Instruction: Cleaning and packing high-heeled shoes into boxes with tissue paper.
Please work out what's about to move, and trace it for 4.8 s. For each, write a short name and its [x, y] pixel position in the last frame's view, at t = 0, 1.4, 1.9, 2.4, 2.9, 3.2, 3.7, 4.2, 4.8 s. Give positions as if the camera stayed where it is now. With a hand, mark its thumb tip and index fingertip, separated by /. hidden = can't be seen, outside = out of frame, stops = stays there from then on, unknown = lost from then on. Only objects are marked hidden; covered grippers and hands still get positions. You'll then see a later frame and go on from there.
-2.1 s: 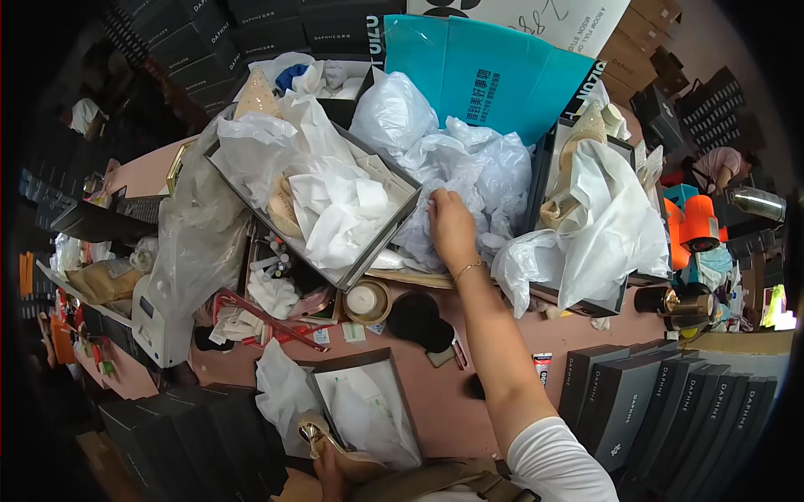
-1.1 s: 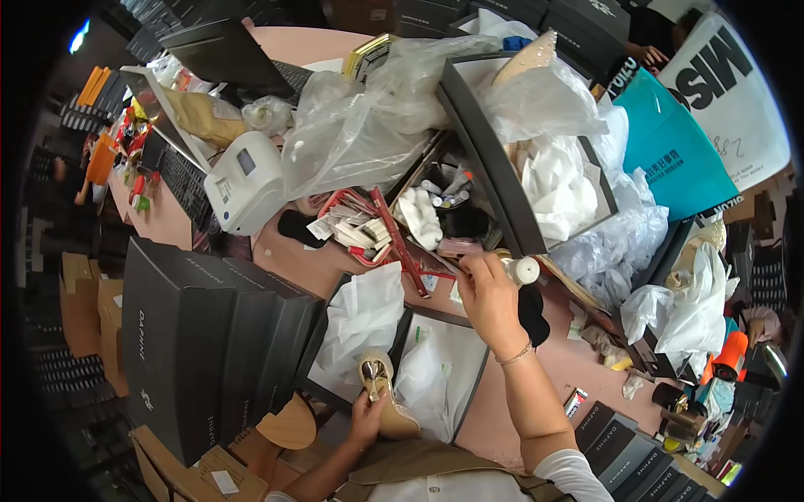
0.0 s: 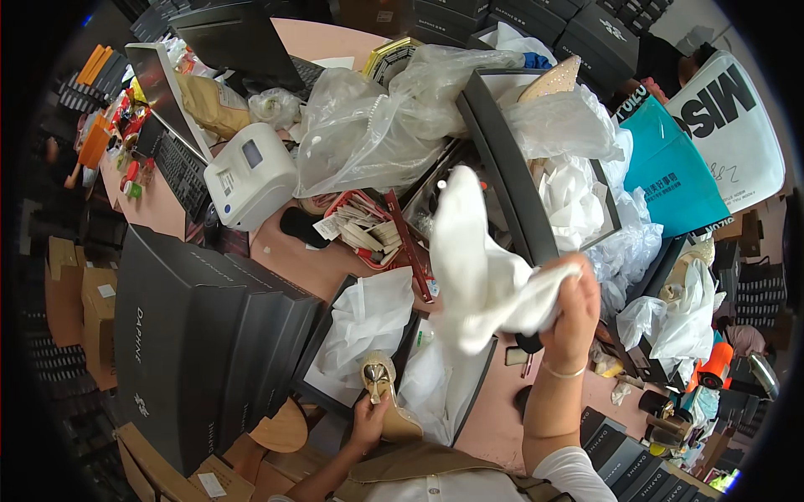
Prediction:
gold glitter high-heeled shoe: [386, 397] [390, 403] [413, 409] [414, 406] [436, 389] [436, 388] [432, 396] [430, 405] [422, 411]
white cleaning cloth: [484, 276] [456, 457] [453, 455] [498, 460] [526, 368] [532, 342] [530, 339] [552, 354] [526, 377]
clear plastic bottle with white cap: [522, 283] [522, 283] [522, 283] [522, 283] [522, 283] [517, 281] [528, 286] [550, 301] [513, 281]
left hand: [386, 396]/[390, 396] [382, 415]/[394, 399] [411, 414]/[423, 399] [410, 388]/[428, 396] [431, 378]/[443, 386] [431, 380]/[443, 384] [426, 385]/[438, 393] [419, 393]/[438, 394] [402, 406]/[425, 413]
right hand: [568, 276]/[549, 275] [424, 463]/[435, 446] [433, 483]/[437, 476] [513, 450]/[507, 446] [537, 325]/[543, 316] [534, 286]/[539, 277] [548, 292]/[568, 287] [588, 329]/[605, 329] [530, 372]/[533, 355]

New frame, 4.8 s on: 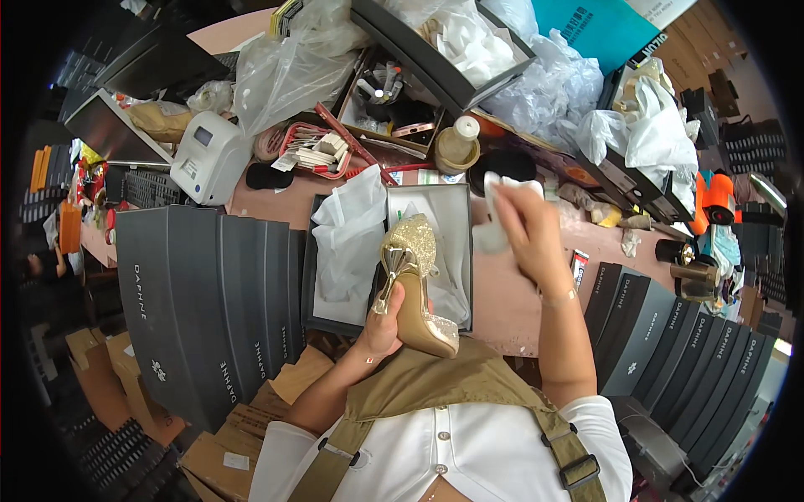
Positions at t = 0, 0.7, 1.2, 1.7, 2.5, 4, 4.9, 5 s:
gold glitter high-heeled shoe: [413, 284] [449, 319] [453, 326] [448, 325] [445, 324] [406, 333] [438, 318] [434, 320]
white cleaning cloth: [498, 211] [478, 339] [491, 313] [508, 315] [470, 350] [529, 335] [516, 365] [518, 362]
left hand: [389, 281]/[419, 288] [433, 309]/[459, 304] [445, 312]/[468, 314] [439, 307]/[465, 315] [432, 311]/[457, 301] [403, 298]/[437, 291] [452, 311]/[468, 298] [452, 314]/[468, 301]
right hand: [498, 203]/[495, 186] [473, 349]/[475, 331] [472, 347]/[471, 340] [467, 339]/[465, 330] [465, 348]/[467, 339] [487, 343]/[480, 324] [468, 387]/[475, 380] [464, 390]/[472, 383]

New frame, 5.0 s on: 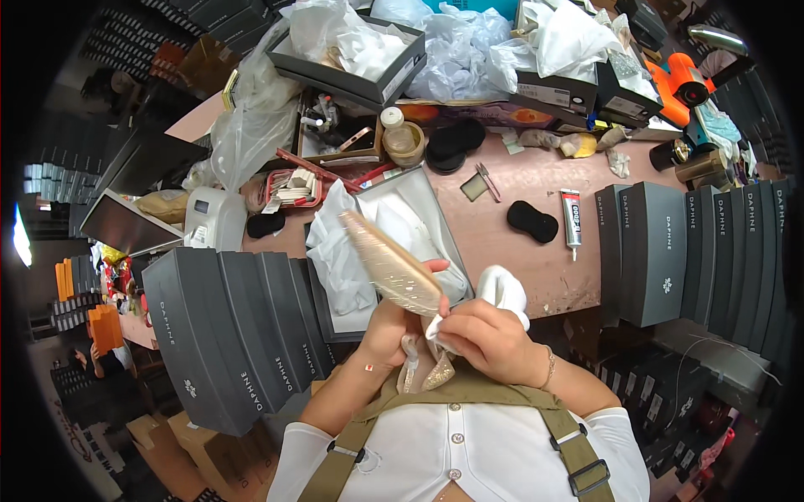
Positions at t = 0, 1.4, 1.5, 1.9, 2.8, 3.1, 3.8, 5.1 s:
gold glitter high-heeled shoe: [404, 284] [392, 307] [393, 305] [390, 303] [389, 307] [395, 307] [394, 302] [398, 300]
white cleaning cloth: [492, 296] [456, 291] [456, 291] [471, 286] [471, 282] [469, 286] [459, 285] [462, 287]
left hand: [412, 270]/[437, 260] [413, 293]/[431, 285] [413, 292]/[431, 285] [411, 291]/[430, 283] [410, 297]/[428, 286] [407, 293]/[429, 285] [412, 291]/[432, 285] [418, 290]/[435, 291]
right hand: [446, 341]/[446, 329] [438, 342]/[429, 336] [440, 344]/[433, 338] [437, 338]/[431, 332] [435, 338]/[436, 327] [452, 331]/[455, 323] [450, 332]/[451, 322] [445, 340]/[433, 333]

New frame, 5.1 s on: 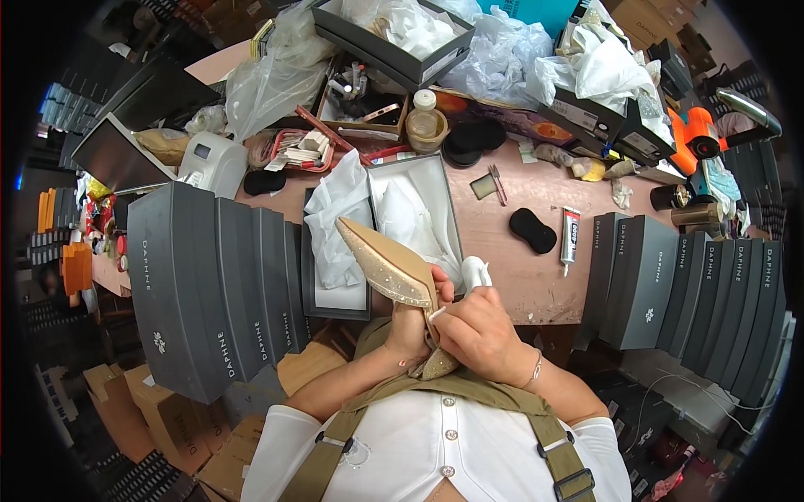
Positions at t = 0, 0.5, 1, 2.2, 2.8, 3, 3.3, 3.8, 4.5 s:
gold glitter high-heeled shoe: [402, 280] [402, 283] [403, 281] [393, 233] [397, 239] [401, 246] [402, 247] [399, 245] [393, 254]
white cleaning cloth: [474, 276] [476, 277] [476, 276] [452, 150] [450, 153] [481, 164] [481, 177] [456, 162] [467, 256]
clear plastic bottle with white cap: [425, 115] [425, 115] [425, 115] [425, 115] [427, 115] [464, 119] [467, 121] [428, 119] [423, 115]
left hand: [426, 273]/[440, 277] [424, 274]/[439, 278] [424, 271]/[440, 277] [400, 220]/[427, 224] [409, 230]/[430, 237] [414, 235]/[435, 240] [411, 237]/[436, 241] [412, 238]/[431, 241] [404, 246]/[433, 248]
right hand: [446, 327]/[439, 318] [443, 328]/[440, 317] [445, 325]/[440, 317] [437, 106]/[437, 99] [438, 116]/[449, 98] [511, 126]/[517, 126] [516, 139]/[506, 139] [446, 119]/[458, 103] [461, 296]/[458, 284]

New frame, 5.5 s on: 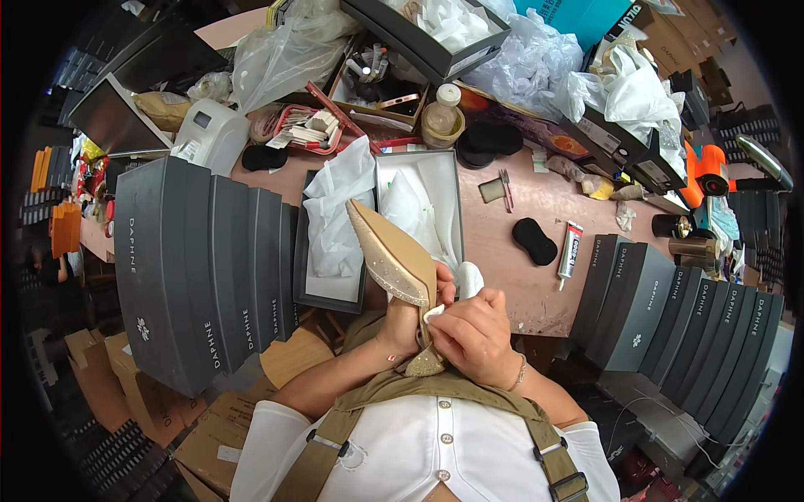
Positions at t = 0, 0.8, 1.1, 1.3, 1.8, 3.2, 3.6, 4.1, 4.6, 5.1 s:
white cleaning cloth: [466, 284] [475, 280] [473, 280] [477, 281] [479, 279] [473, 279] [472, 281] [476, 270] [488, 280] [484, 279]
right hand: [435, 329]/[438, 319] [436, 325]/[433, 315] [436, 325]/[437, 317] [436, 330]/[437, 322] [437, 325]/[438, 316] [437, 326]/[436, 316] [455, 311]/[457, 304] [437, 314]/[441, 304] [437, 313]/[442, 304] [442, 314]/[447, 307]

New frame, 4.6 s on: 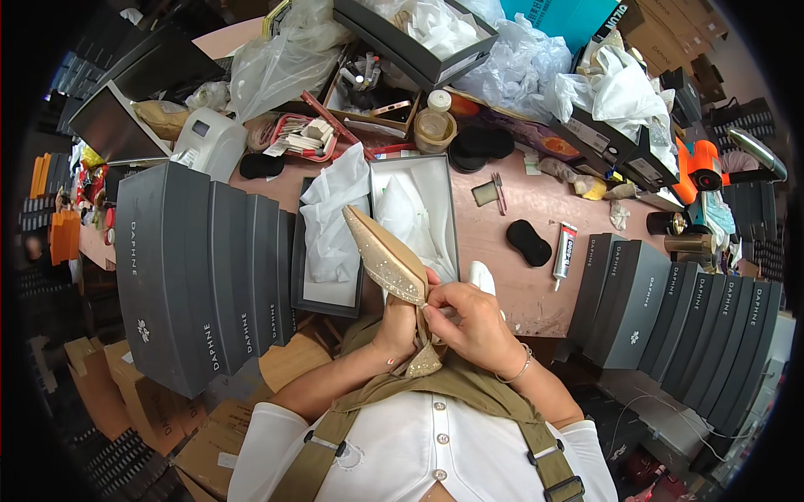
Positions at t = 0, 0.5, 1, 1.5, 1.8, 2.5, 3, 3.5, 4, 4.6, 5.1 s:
right hand: [432, 313]/[436, 304] [436, 313]/[441, 306] [434, 316]/[440, 310] [437, 316]/[441, 313] [432, 314]/[437, 310] [429, 317]/[429, 308] [436, 331]/[429, 317] stops

